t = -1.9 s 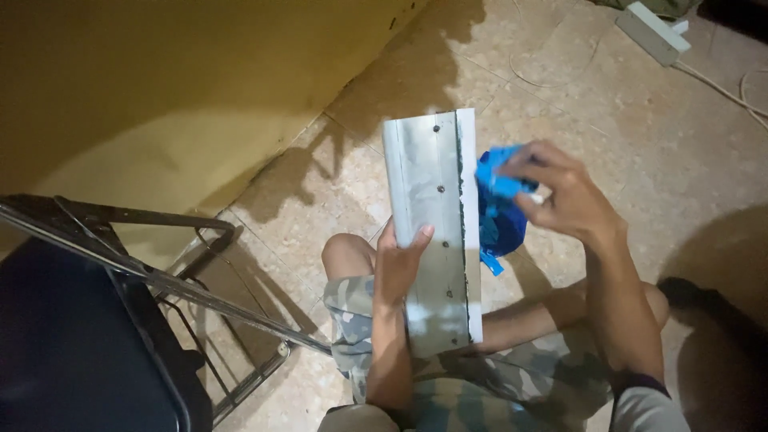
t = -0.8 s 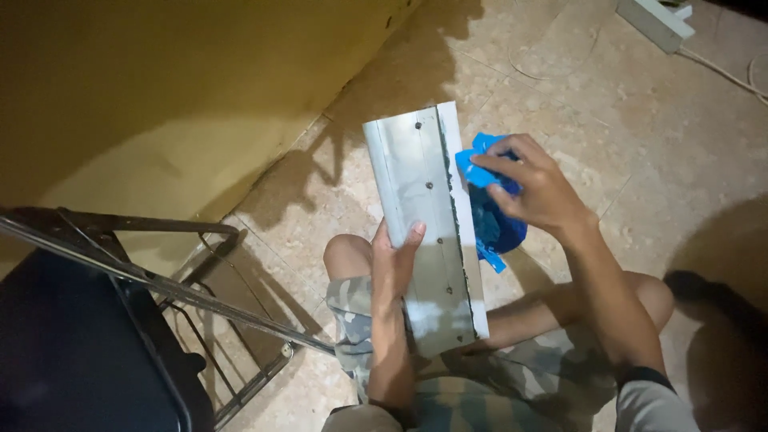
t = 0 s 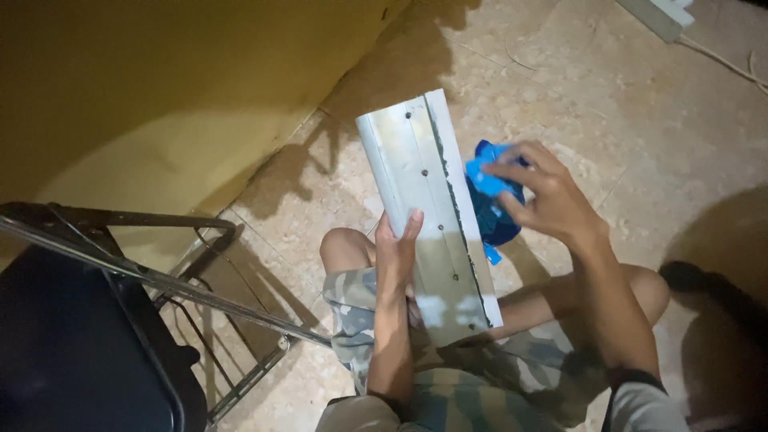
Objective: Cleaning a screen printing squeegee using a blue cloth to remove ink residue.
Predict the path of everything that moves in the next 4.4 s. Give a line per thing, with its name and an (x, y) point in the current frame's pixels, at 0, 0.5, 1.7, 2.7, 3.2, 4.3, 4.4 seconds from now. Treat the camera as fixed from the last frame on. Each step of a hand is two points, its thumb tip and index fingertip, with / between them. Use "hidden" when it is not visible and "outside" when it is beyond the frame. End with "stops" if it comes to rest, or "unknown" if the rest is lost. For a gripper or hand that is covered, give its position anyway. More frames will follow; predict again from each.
aluminum screen printing squeegee: (430, 217) (427, 215) (418, 217) (407, 214) stops
light blue cloth: (490, 178) (483, 176) (482, 208) (481, 233) (480, 234) (479, 218) (472, 217)
left hand: (423, 206)/(415, 198) (417, 206)/(411, 201) (405, 208)/(399, 203) (398, 207)/(386, 198) stops
right hand: (504, 189)/(485, 173) (494, 190)/(477, 172) (496, 239)/(474, 231) (497, 259)/(474, 248) (491, 260)/(476, 245) (490, 234)/(472, 219) (480, 237)/(462, 224)

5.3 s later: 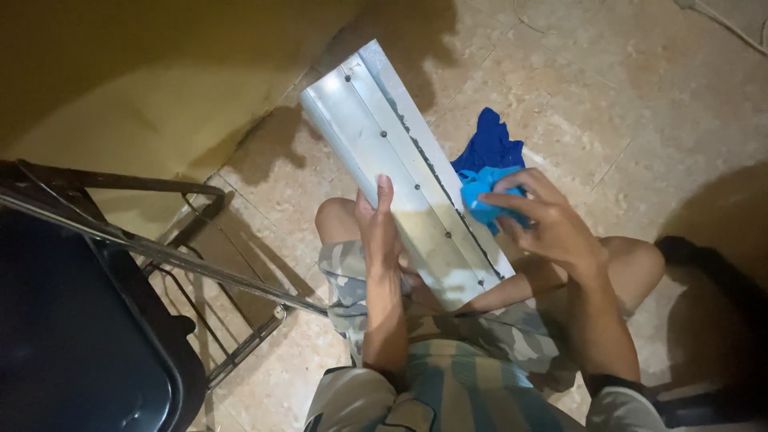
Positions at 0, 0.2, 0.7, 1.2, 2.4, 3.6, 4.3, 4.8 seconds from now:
aluminum screen printing squeegee: (407, 180) (400, 180) (400, 177) (403, 163) (426, 118) (399, 110) (395, 109) (405, 118)
light blue cloth: (490, 196) (494, 218) (499, 217) (516, 220) (511, 189) (504, 230) (494, 210) (512, 179)
left hand: (387, 170)/(385, 166) (378, 170)/(378, 163) (379, 172)/(376, 165) (406, 165)/(387, 142) (423, 115)/(406, 96) (390, 106)/(378, 93) (383, 106)/(371, 92) (396, 116)/(383, 96)
right hand: (498, 214)/(481, 201) (515, 241)/(493, 240) (527, 244)/(499, 245) (542, 238)/(509, 243) (522, 208)/(501, 189) (521, 252)/(500, 245) (503, 229)/(484, 222) (518, 192)/(525, 158)

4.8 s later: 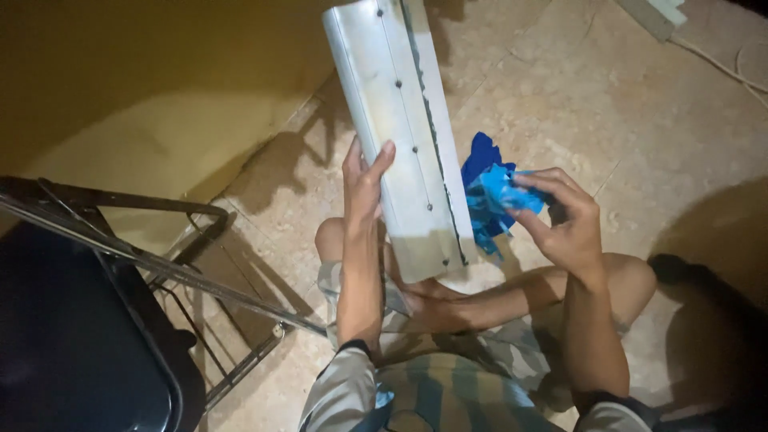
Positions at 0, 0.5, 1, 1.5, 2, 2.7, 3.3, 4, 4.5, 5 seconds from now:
aluminum screen printing squeegee: (402, 140) (400, 161) (403, 170) (405, 171) (404, 170) (403, 172) (404, 172) (406, 170) (399, 169) (388, 170)
light blue cloth: (503, 197) (510, 183) (509, 178) (508, 177) (505, 178) (500, 185) (503, 186) (504, 187) (501, 176) (484, 202)
left hand: (393, 139)/(381, 121) (390, 162)/(382, 146) (393, 169)/(384, 156) (394, 170)/(387, 155) (393, 171)/(385, 154) (393, 172)/(385, 156) (395, 172)/(386, 155) (396, 172)/(387, 155) (391, 172)/(382, 154) (380, 175)/(368, 156)
right hand: (508, 208)/(514, 177) (523, 183)/(546, 159) (523, 175)/(534, 170) (518, 176)/(524, 156) (515, 192)/(522, 153) (513, 196)/(509, 162) (519, 193)/(540, 171) (525, 184)/(529, 171) (519, 161)/(523, 140) (502, 182)/(506, 158)

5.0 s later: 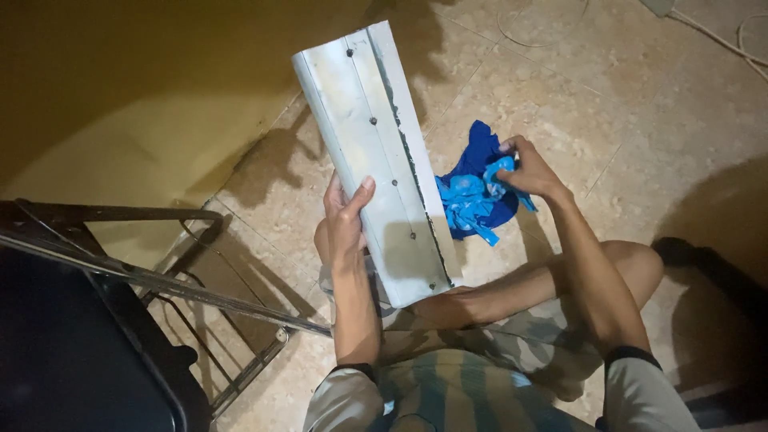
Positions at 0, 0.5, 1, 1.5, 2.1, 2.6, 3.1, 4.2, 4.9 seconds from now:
aluminum screen printing squeegee: (382, 170) (384, 172) (385, 172) (384, 170) (388, 170) (392, 170) (393, 171) (402, 174) (408, 173)
light blue cloth: (481, 194) (467, 198) (469, 197) (470, 196) (466, 191) (467, 186) (473, 183) (501, 184) (507, 190)
left hand: (373, 176)/(360, 157) (377, 177)/(365, 160) (375, 177)/(364, 159) (374, 176)/(362, 158) (379, 173)/(366, 155) (381, 172)/(371, 156) (383, 173)/(371, 156) (393, 176)/(381, 157) (398, 173)/(389, 157)
right hand: (499, 174)/(503, 148) (474, 179)/(477, 158) (472, 186)/(482, 172) (468, 190)/(478, 174) (462, 192)/(480, 166) (455, 182)/(482, 171) (467, 177)/(488, 159) (501, 193)/(516, 157) (502, 184)/(513, 165)

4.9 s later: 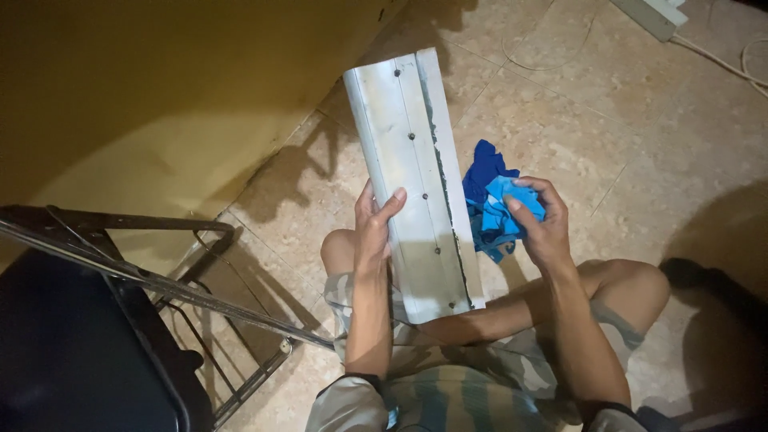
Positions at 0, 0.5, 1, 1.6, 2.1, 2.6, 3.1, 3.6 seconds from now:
aluminum screen printing squeegee: (414, 187) (425, 197) (434, 211) (434, 216) (431, 220) (430, 221) (430, 219) (436, 218)
light blue cloth: (511, 205) (520, 203) (533, 201) (536, 194) (532, 196) (526, 193) (531, 168) (509, 106)
left hand: (405, 187)/(396, 171) (417, 197)/(408, 176) (423, 213)/(410, 190) (422, 221)/(412, 195) (421, 225)/(415, 199) (421, 226)/(415, 201) (423, 225)/(412, 200) (428, 223)/(422, 202)
right hand: (506, 199)/(517, 181) (502, 213)/(520, 178) (514, 214)/(533, 187) (520, 203)/(559, 171) (512, 204)/(545, 180) (516, 198)/(522, 189) (522, 173)/(520, 152) (514, 115)/(507, 87)

